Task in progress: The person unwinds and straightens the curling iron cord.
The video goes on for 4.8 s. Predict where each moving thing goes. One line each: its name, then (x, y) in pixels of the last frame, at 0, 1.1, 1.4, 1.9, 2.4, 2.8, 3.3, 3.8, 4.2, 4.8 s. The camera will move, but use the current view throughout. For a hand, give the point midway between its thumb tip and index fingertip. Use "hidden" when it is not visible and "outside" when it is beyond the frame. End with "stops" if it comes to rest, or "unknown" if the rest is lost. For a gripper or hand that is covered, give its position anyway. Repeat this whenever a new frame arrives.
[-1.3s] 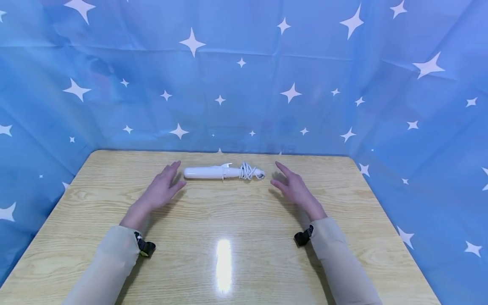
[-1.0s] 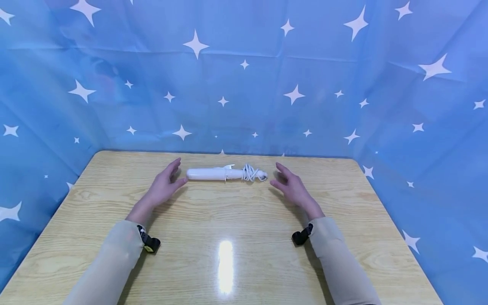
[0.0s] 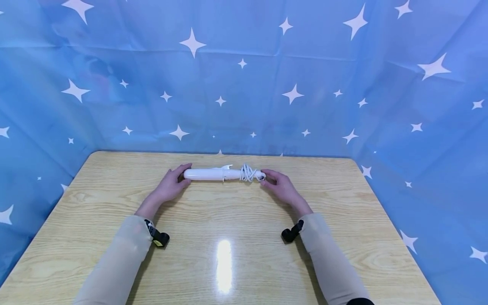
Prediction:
white curling iron with cord: (223, 175) (223, 183) (224, 187) (223, 185) (225, 177) (228, 178) (226, 179) (225, 178) (223, 178) (223, 182)
left hand: (196, 171) (197, 182) (197, 186) (194, 185) (192, 176) (195, 176) (199, 178) (198, 177) (194, 176) (192, 178)
right hand: (267, 176) (268, 189) (271, 194) (275, 188) (281, 182) (285, 181) (283, 183) (281, 181) (283, 178) (279, 174)

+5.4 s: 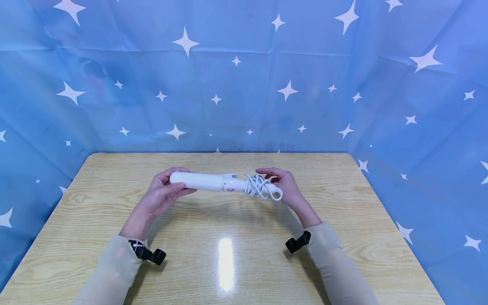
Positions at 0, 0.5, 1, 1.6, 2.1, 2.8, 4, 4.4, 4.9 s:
white curling iron with cord: (223, 183) (223, 182) (216, 181) (208, 177) (205, 175) (207, 176) (204, 176) (202, 176) (200, 176)
left hand: (193, 179) (192, 179) (185, 179) (176, 177) (174, 176) (175, 177) (173, 177) stops
right hand: (265, 178) (267, 181) (274, 174) (292, 174) (302, 184) (297, 189) (269, 206) (287, 199) (307, 194)

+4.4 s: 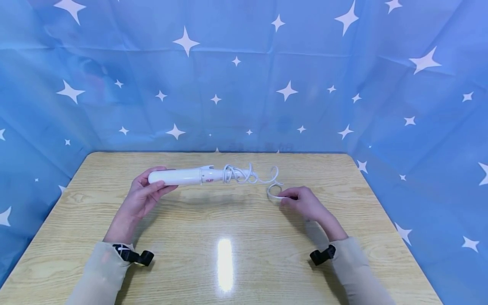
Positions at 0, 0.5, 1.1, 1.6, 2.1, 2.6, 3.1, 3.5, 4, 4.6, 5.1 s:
right hand: (286, 199) (306, 194) (306, 192) (300, 174) (277, 179) (265, 184) (275, 189) (287, 180) (299, 180) (297, 185) (291, 185)

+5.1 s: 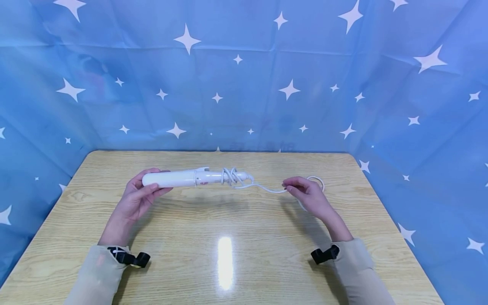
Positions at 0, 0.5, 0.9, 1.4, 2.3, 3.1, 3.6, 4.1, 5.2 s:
white curling iron with cord: (196, 177) (199, 179) (200, 179) (197, 180) (186, 175) (184, 175) (185, 177) (186, 178) (177, 178)
left hand: (164, 179) (167, 180) (167, 180) (165, 181) (152, 176) (150, 176) (151, 176) (150, 178) (143, 179)
right hand: (292, 185) (279, 178) (262, 190) (266, 196) (292, 190) (287, 190) (276, 179) (257, 186) (277, 191)

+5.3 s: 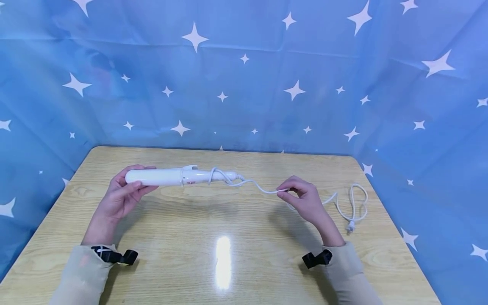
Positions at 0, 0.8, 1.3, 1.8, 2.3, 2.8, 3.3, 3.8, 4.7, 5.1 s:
right hand: (284, 193) (290, 200) (281, 199) (264, 190) (252, 189) (256, 197) (267, 189) (268, 192) (257, 177) (248, 182)

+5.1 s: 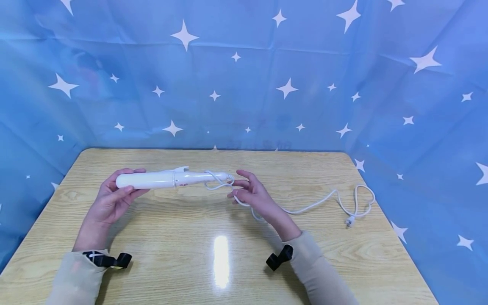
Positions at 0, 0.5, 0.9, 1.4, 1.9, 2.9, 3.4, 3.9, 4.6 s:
white curling iron with cord: (175, 179) (171, 176) (163, 178) (148, 185) (129, 184) (122, 186) (118, 186) stops
left hand: (139, 180) (135, 177) (126, 178) (108, 184) (86, 189) unknown
right hand: (242, 181) (244, 187) (250, 187) (258, 181) (257, 183) (251, 187) (253, 185) (253, 182) (257, 184)

